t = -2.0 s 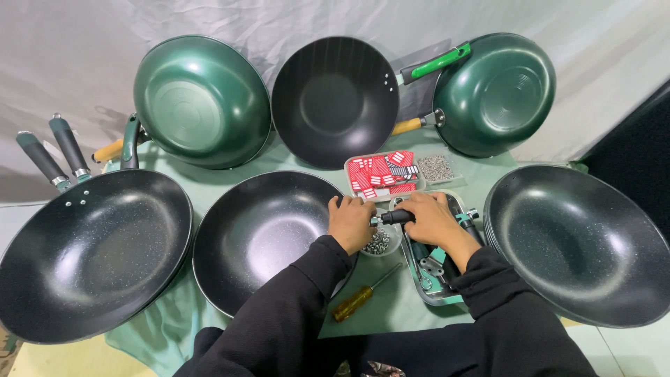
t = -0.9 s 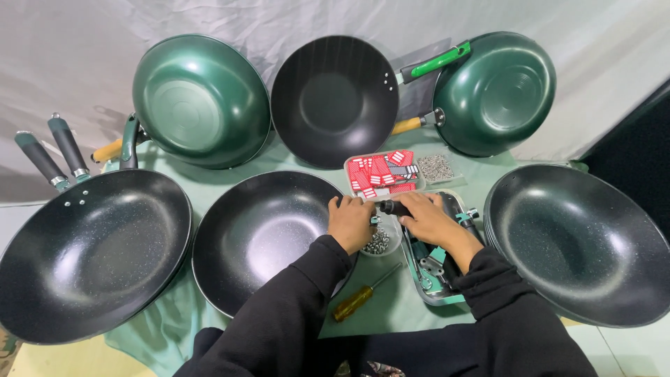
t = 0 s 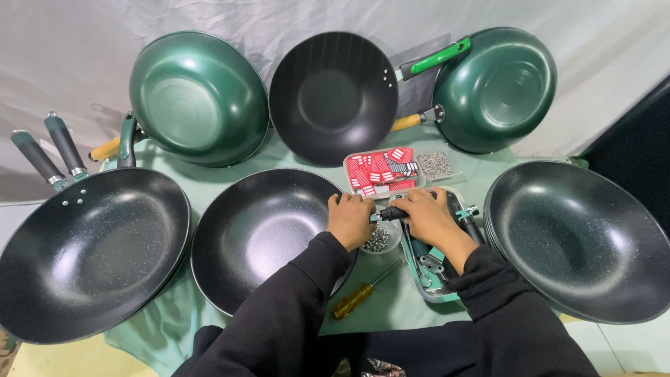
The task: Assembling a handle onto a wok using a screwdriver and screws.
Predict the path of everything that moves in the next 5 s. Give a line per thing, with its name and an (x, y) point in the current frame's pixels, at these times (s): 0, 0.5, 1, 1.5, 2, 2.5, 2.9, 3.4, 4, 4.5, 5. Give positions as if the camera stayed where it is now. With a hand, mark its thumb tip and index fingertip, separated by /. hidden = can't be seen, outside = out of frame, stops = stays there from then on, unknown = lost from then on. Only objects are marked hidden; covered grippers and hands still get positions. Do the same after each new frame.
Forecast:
right hand: (407, 221)/(394, 207) (404, 224)/(391, 208) (406, 223)/(393, 208) (400, 222)/(391, 207) (400, 222)/(391, 207) (403, 222)/(394, 207) (398, 223)/(388, 208) (402, 222)/(393, 207) (394, 226)/(385, 210) (401, 226)/(391, 210) (394, 224)/(385, 210)

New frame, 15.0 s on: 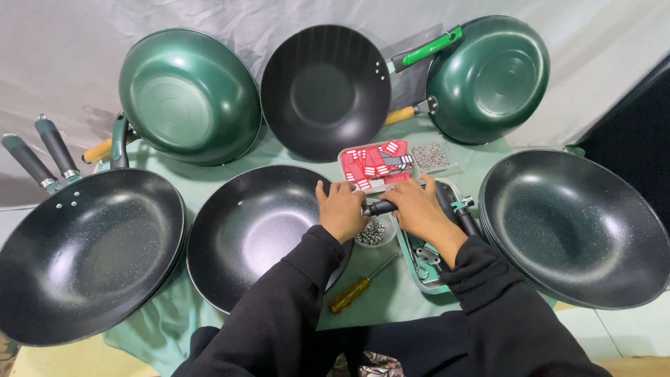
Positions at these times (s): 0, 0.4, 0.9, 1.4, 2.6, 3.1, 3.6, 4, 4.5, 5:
long eye bolt with green end cap: hidden hidden hidden hidden hidden hidden hidden (409, 227) (408, 230) (446, 188)
left hand: (365, 218)/(360, 210) (364, 219)/(359, 209) (365, 220)/(357, 210) (386, 213)/(380, 198) (429, 270)/(428, 258) (433, 279)/(429, 267) (423, 294)/(422, 277) (381, 295)/(383, 271) (365, 279)/(371, 257) (341, 267)/(344, 243)
right hand: (396, 214)/(386, 200) (393, 216)/(383, 200) (390, 218)/(380, 202) (402, 214)/(388, 198) (447, 236)/(435, 232) (420, 233)/(415, 229) (408, 236)/(416, 238) (416, 231)/(412, 243) (410, 222)/(407, 227) (446, 197)/(444, 205)

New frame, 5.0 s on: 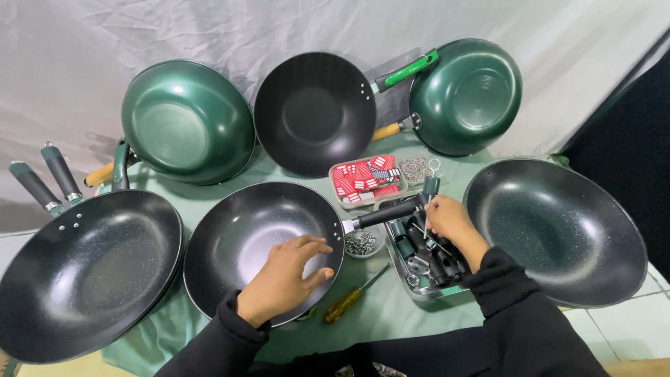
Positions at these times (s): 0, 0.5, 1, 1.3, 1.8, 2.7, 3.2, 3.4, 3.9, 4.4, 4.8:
long eye bolt with green end cap: (429, 199) (381, 200) (350, 214) (336, 217) (330, 225) (309, 224) (304, 217) (306, 215) (315, 210) (325, 217) (318, 211)
left hand: (326, 276)/(330, 253) (347, 271)/(347, 250) (334, 260)/(348, 250) (323, 245)/(328, 243) (291, 233)/(293, 228) (303, 226)/(294, 211) (262, 208)/(260, 203) (268, 211)/(262, 204) (272, 217)/(270, 208) (287, 231)/(291, 222) (269, 220)/(272, 211)
right hand: (430, 207)/(428, 216) (382, 219)/(379, 222) (350, 240)/(346, 235) (367, 214)/(380, 178) (373, 223)/(365, 223) (339, 238)/(330, 237) (348, 231)/(340, 231) (350, 227)/(343, 224) (357, 212)/(350, 212) (353, 208)/(347, 208) (364, 209)/(360, 211)

